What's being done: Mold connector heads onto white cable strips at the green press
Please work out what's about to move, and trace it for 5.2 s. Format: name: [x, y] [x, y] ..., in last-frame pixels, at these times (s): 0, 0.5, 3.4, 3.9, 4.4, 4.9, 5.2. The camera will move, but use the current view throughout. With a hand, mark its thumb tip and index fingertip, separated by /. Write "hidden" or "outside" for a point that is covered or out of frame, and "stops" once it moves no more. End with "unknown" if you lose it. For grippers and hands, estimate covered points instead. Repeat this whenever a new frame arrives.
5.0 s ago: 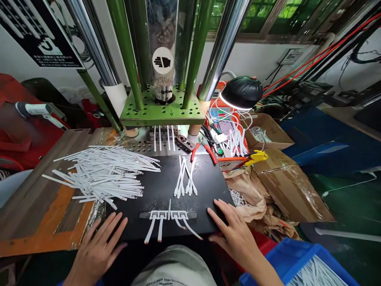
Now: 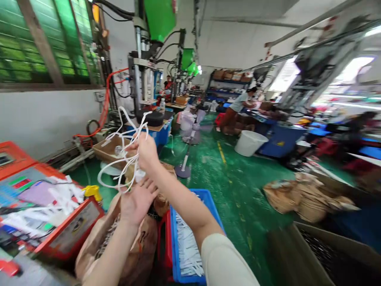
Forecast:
tangled white cord with plug: [126, 155] [167, 193] hidden hidden hidden hidden hidden
left hand: [123, 178]/[147, 172] [165, 182]/[167, 182] [104, 256]/[103, 261] unknown
right hand: [140, 131]/[135, 136] [167, 189]/[164, 189] [66, 262]/[54, 266] outside unknown

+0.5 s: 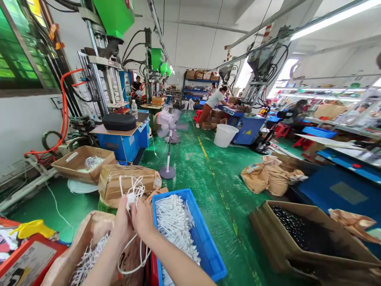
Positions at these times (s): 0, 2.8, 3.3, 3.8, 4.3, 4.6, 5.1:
left hand: [130, 195]/[133, 194] outside unknown
right hand: [134, 204]/[131, 204] outside unknown

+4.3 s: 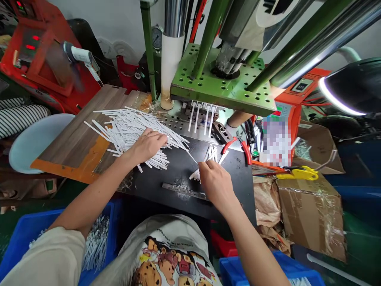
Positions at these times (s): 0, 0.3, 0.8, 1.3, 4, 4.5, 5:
slotted metal jig bar: [204, 106] [204, 106] [204, 106] [204, 106] [210, 127] [194, 189] [193, 188]
set of four white cable strips: [201, 119] [201, 119] [201, 119] [201, 119] [209, 138] [199, 194] [200, 201]
white plastic runner: [204, 105] [204, 105] [204, 105] [204, 105] [212, 125] [197, 187] [197, 185]
left hand: [165, 143]/[164, 147] [182, 160]/[187, 162] [186, 191]/[188, 192] [178, 193]/[181, 191] [188, 126]/[193, 121] [175, 179]/[180, 180] [172, 179]/[175, 185]
right hand: [201, 170]/[197, 173] [198, 195]/[194, 196] [197, 197]/[193, 196] [192, 175]/[183, 175] [235, 137]/[226, 129] [224, 203]/[211, 191] [216, 178]/[208, 181]

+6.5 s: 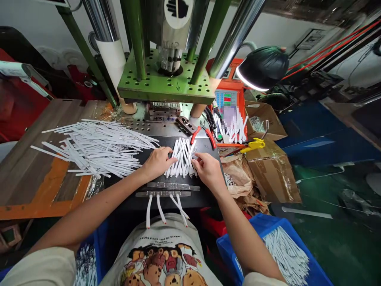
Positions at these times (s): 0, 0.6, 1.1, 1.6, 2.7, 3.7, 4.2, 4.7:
slotted metal jig bar: [173, 187] [175, 169] hidden hidden hidden hidden hidden hidden
bundle of molded white cables: [182, 158] [182, 159] [182, 159] [182, 159] [182, 159] [182, 158] [178, 160] [159, 149]
left hand: [175, 160]/[172, 156] [147, 166]/[151, 167] unknown
right hand: [193, 160]/[193, 159] [201, 170]/[192, 165] unknown

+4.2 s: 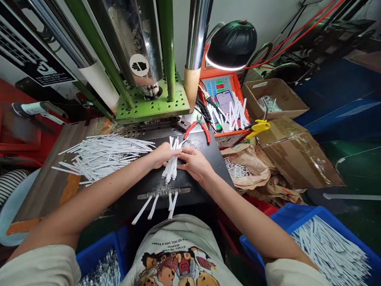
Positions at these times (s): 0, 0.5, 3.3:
bundle of molded white cables: [173, 160] [149, 152] hidden
yellow air blow gun: [258, 128] [258, 128] [205, 172]
left hand: [187, 153]/[180, 155] [163, 149]/[162, 150] [120, 135]/[116, 132]
right hand: [175, 156]/[174, 153] [174, 160]/[163, 146] [188, 169]/[183, 170]

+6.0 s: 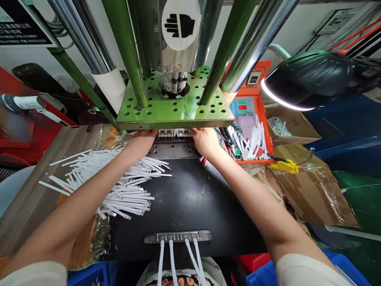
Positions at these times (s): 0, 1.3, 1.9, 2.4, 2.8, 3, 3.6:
slotted metal jig bar: [177, 237] [182, 240] hidden hidden hidden [171, 131] [167, 126]
slotted metal jig bar: [175, 133] [193, 212] stops
set of four white cable strips: [180, 261] [186, 277] [173, 140] [171, 142] [172, 143] [171, 143] [169, 140]
right hand: [193, 131]/[187, 128] [216, 244]/[209, 229] [190, 122]/[186, 120] unknown

